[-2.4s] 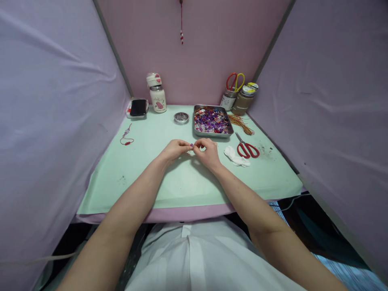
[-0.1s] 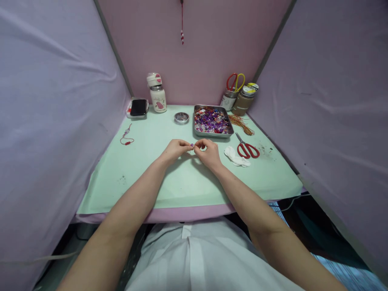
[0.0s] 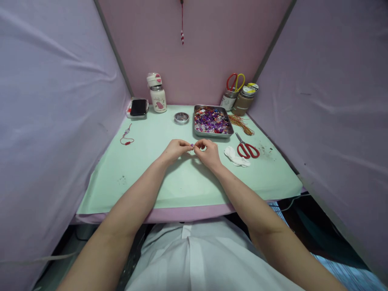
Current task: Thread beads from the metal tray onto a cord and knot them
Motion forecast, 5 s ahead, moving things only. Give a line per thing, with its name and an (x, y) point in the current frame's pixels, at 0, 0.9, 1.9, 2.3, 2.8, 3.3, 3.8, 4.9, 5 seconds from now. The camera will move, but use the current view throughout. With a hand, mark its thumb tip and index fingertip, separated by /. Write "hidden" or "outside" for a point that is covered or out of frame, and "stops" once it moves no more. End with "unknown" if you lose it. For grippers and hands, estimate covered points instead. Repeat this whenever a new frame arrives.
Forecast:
right hand: (196, 147)/(196, 149) (232, 140)/(230, 140) (218, 136)/(218, 139) (196, 143)/(196, 145) (194, 145)/(192, 148) (194, 143)/(194, 145) (199, 140)/(199, 142) stops

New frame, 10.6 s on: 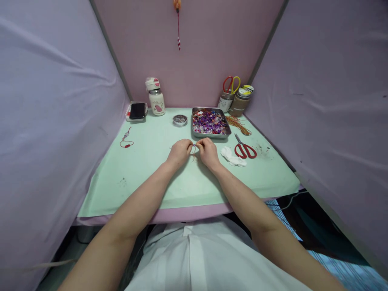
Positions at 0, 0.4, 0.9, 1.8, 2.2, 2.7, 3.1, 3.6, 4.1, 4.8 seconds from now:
small purple bead: (193, 145) (191, 144) (193, 146) (196, 142) (196, 143) (190, 148) (188, 153) hidden hidden hidden
thin tan cord with beads: (195, 154) (193, 154) (193, 153) (190, 149) (192, 145) (190, 148) (185, 147) (194, 147) (195, 151) (195, 147)
left hand: (191, 146)/(194, 148) (188, 143)/(191, 145) (191, 145)/(193, 147) (180, 140)/(179, 139) (187, 141)/(187, 143) (193, 141)/(191, 142) (184, 135)/(184, 136) (197, 147)/(196, 152) (199, 154)/(196, 159) (197, 146)/(194, 148)
right hand: (198, 144)/(196, 146) (209, 144)/(205, 145) (194, 146)/(192, 146) (199, 143)/(196, 143) (197, 143)/(195, 144) (190, 150)/(190, 150) (190, 154)/(189, 155) (196, 143)/(195, 140) (195, 144)/(194, 145) (198, 141)/(194, 142)

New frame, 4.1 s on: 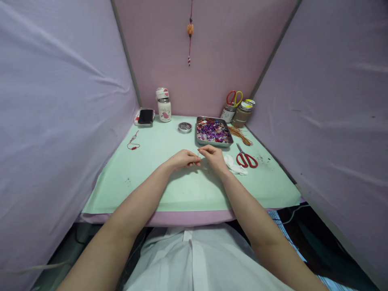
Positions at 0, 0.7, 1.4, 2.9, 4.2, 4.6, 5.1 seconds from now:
small purple bead: hidden hidden (185, 150) (181, 148) (183, 156) (181, 155) (193, 161)
thin tan cord with beads: (199, 156) (199, 153) (185, 153) (181, 148) (183, 156) (178, 151) (182, 154)
left hand: (203, 159)/(200, 164) (201, 152)/(199, 154) (187, 132)/(185, 135) (159, 128)/(159, 130) (165, 138)/(165, 139) (167, 135)/(166, 137) (162, 135)/(162, 136)
right hand: (200, 150)/(199, 151) (203, 147)/(199, 148) (190, 161)/(185, 154) (195, 160)/(192, 154) (203, 165)/(206, 161) (181, 156)/(181, 157) (196, 166)/(197, 159)

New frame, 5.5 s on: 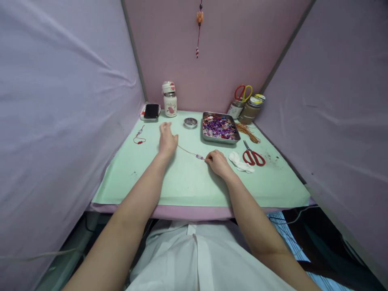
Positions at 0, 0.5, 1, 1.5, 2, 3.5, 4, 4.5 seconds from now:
small purple bead: (197, 156) (200, 157) (205, 152) (206, 149) (208, 149) hidden (195, 158) hidden
thin tan cord with beads: (191, 153) (197, 156) (200, 153) (205, 150) (209, 151) (207, 154) (206, 160) (207, 160)
left hand: (180, 136)/(177, 128) (195, 154)/(196, 157) (205, 156)/(207, 152) (206, 151)/(205, 152) (212, 147)/(212, 154) (190, 155)/(200, 148) (189, 160)/(198, 150) (196, 159)/(197, 159)
right hand: (207, 159)/(206, 161) (210, 155)/(209, 157) (212, 147)/(213, 149) (214, 145)/(216, 148) (216, 142)/(214, 146) (220, 156)/(217, 160) (223, 157)/(221, 162) (223, 157)/(222, 161)

